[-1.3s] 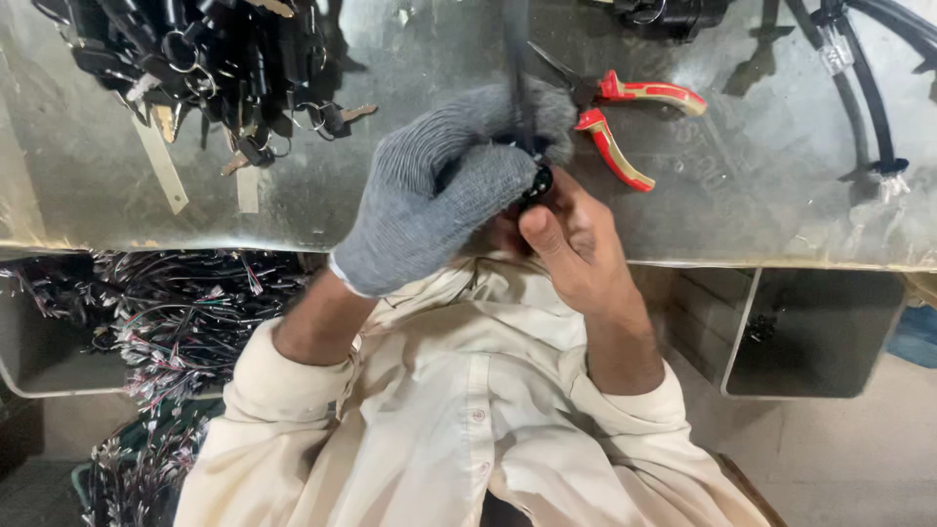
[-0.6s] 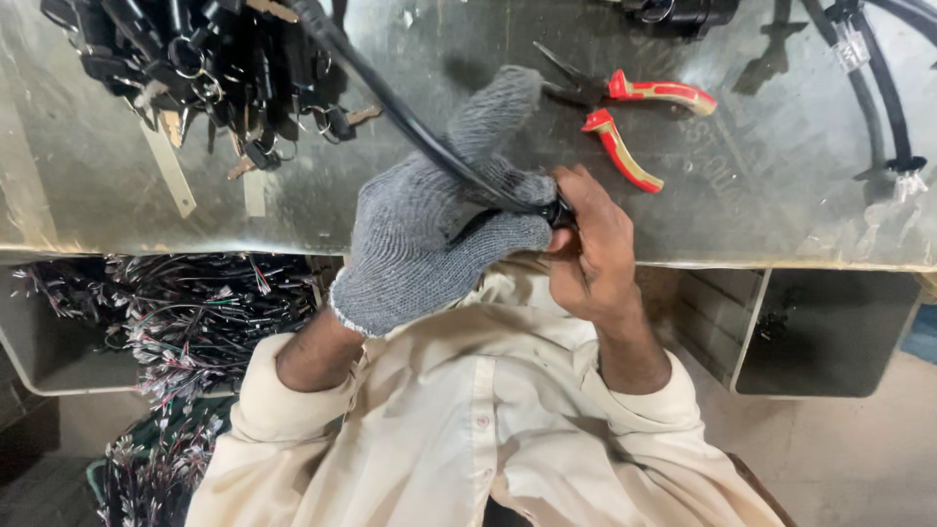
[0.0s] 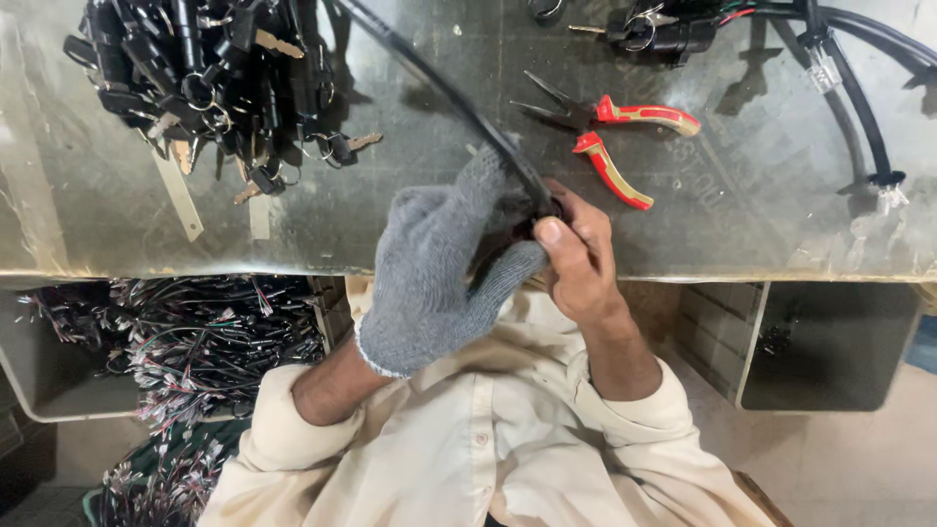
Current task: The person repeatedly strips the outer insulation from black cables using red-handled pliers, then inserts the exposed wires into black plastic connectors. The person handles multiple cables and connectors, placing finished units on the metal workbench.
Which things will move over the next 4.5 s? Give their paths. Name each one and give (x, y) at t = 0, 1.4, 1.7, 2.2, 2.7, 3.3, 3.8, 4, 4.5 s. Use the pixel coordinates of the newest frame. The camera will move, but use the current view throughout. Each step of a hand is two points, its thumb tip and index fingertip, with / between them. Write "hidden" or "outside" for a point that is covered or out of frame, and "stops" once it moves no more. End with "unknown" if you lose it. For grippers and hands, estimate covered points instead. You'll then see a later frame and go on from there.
red-handled needle-nose pliers: (597, 127) (597, 127) (598, 135) (599, 137) (672, 207) (571, 225) (561, 226) (566, 229) (576, 245)
black cable with key switch: (476, 124) (547, 142) (608, 149) (622, 144) (618, 159) (603, 202) (592, 164) (591, 168) (598, 157)
left hand: (537, 255)/(502, 150) (510, 236)/(525, 191) (534, 240)/(556, 206) (546, 243)/(561, 209) (520, 240)/(547, 204) (532, 275)/(530, 184) (537, 286)/(511, 182) (540, 298)/(511, 200) (498, 274)/(508, 207)
right hand: (555, 230)/(519, 206) (559, 177)/(630, 110) (573, 166)/(627, 136) (563, 162)/(620, 128) (608, 231)/(604, 187) (526, 207)/(577, 201) (531, 235)/(548, 199) (540, 232)/(556, 203) (545, 241)/(579, 217)

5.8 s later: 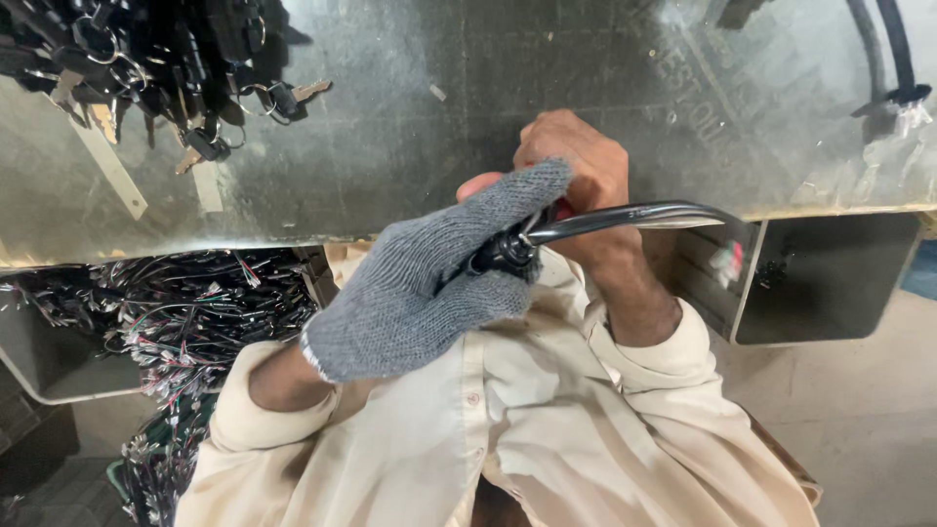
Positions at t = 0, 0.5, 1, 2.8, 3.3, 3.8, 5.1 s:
red-handled needle-nose pliers: (561, 208) (559, 101) (597, 91) stops
left hand: (526, 298)/(542, 178) (259, 64)/outside (506, 135)/(495, 5) outside outside (529, 120)/(538, 52) (487, 308)/(513, 261)
right hand: (464, 200)/(527, 175) (517, 154)/(586, 67) outside unknown

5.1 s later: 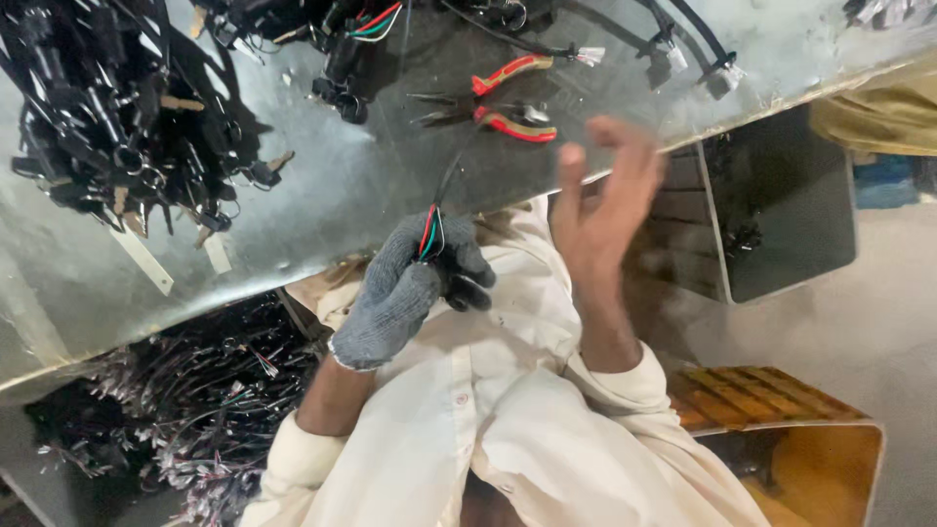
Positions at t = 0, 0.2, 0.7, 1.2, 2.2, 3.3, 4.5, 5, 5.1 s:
black cable with key switch: (441, 198) (493, 191) (413, 281) (452, 207) (528, 200) (346, 164) (377, 245) (439, 105) (384, 109)
left hand: (454, 284)/(466, 246) (471, 283)/(463, 254) (327, 275)/(350, 213) (450, 241)/(465, 209) (447, 267)/(468, 267) (454, 205)/(420, 150) (456, 276)/(459, 236) (439, 196)/(428, 146) (410, 187)/(398, 140)
right hand: (545, 163)/(560, 136) (502, 197)/(471, 218) (433, 305)/(437, 292) (513, 245)/(505, 226) outside/(633, 50) (472, 209)/(463, 174) (490, 267)/(438, 227) (473, 197)/(476, 184) (444, 204)/(462, 147)

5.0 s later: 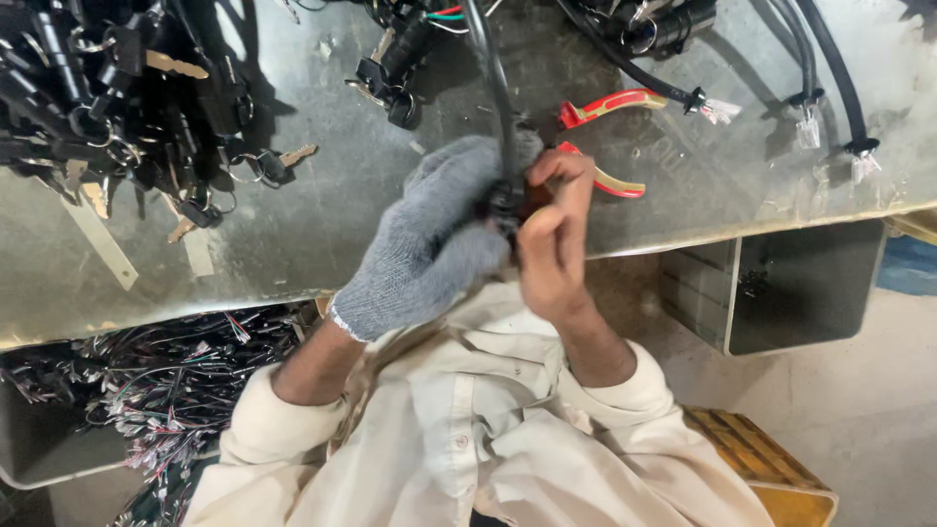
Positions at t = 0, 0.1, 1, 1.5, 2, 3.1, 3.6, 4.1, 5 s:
red-handled needle-nose pliers: (572, 132) (572, 132) (528, 216) (517, 226) (514, 234) (519, 163) (534, 135) stops
black cable with key switch: (505, 117) (441, 114) (551, 166) (522, 159) (524, 150) hidden hidden hidden hidden
black cable with key switch: hidden hidden hidden hidden hidden hidden hidden (653, 27) (455, 283)
bundle of sleeved key-switch cables: (117, 95) (117, 95) (117, 95) (117, 95) (117, 95) (117, 95) (39, 100) hidden hidden
left hand: (483, 233)/(484, 171) (451, 215)/(448, 156) (451, 284)/(458, 210) (480, 269)/(436, 176) (435, 258)/(431, 197) (331, 211)/(206, 133) (271, 80)/(222, 17) (87, 81)/outside (468, 306)/(467, 236)
right hand: (517, 233)/(520, 210) (488, 243)/(520, 174) (479, 205)/(521, 193) (488, 227)/(498, 190) (483, 240)/(510, 213) (466, 198)/(526, 130) unknown

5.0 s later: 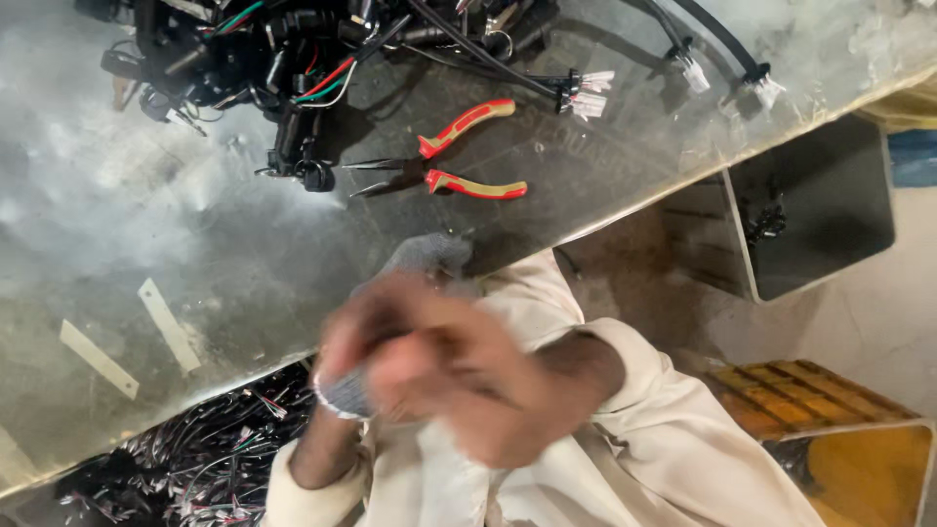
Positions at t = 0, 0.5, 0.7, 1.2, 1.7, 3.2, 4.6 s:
red-handled needle-nose pliers: (435, 162) (435, 162) (435, 162) (435, 162) (435, 162) (435, 162) (549, 193)
black cable with key switch: (410, 315) (284, 238) (503, 319) (545, 288) (294, 295) (379, 209) (466, 172)
left hand: (450, 330)/(430, 266) (379, 313)/(367, 250) (528, 362)/(498, 279) (494, 357)/(503, 342) (422, 266)/(392, 240) (447, 297)/(419, 235) (410, 297)/(420, 256)
right hand: (395, 358)/(352, 347) (436, 267)/(437, 230) (552, 303)/(460, 331) (729, 194)/(666, 188) (461, 276)/(441, 222) (461, 275)/(454, 275) (488, 213)/(488, 186)

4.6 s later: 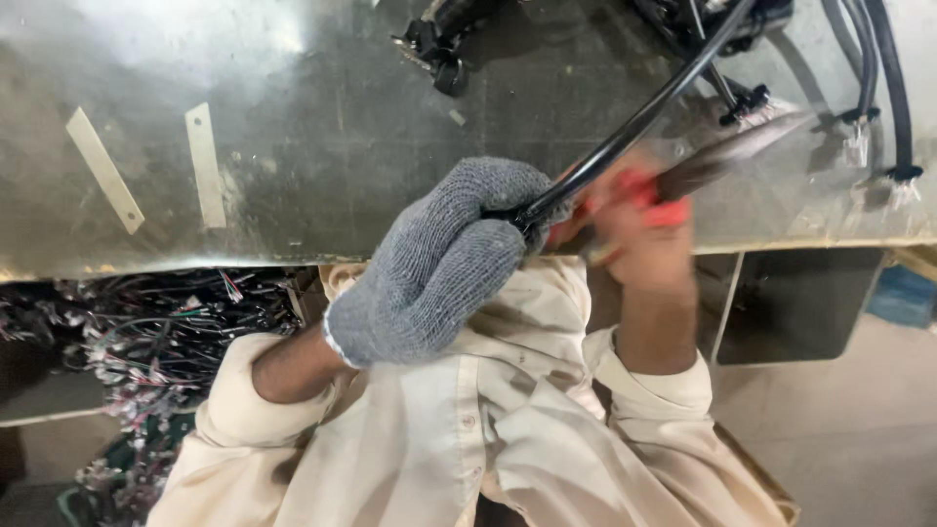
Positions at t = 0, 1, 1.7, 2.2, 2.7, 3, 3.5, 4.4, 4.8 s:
red-handled needle-nose pliers: (651, 198) (554, 227) (539, 218) (551, 154) (579, 125) stops
black cable with key switch: (615, 143) (591, 141) (625, 223) hidden hidden hidden hidden hidden hidden
black cable with key switch: hidden hidden hidden hidden (548, 4) (480, 126) (576, 203) (391, 187) (660, 369)
left hand: (493, 247)/(515, 209) (476, 250)/(477, 172) (507, 327)/(514, 203) (340, 204)/(305, 161) (439, 140)/(361, 17) (490, 208)/(478, 139) (520, 302)/(511, 240) (534, 283)/(550, 237) (583, 390)/(600, 362)
right hand: (575, 191)/(582, 162) (509, 210)/(550, 197) (475, 208)/(521, 198) (523, 169)/(564, 120) (624, 62)/(607, 29) (624, 56)/(657, 17) (616, 198)/(558, 236) (545, 295)/(556, 191) outside/(799, 413)

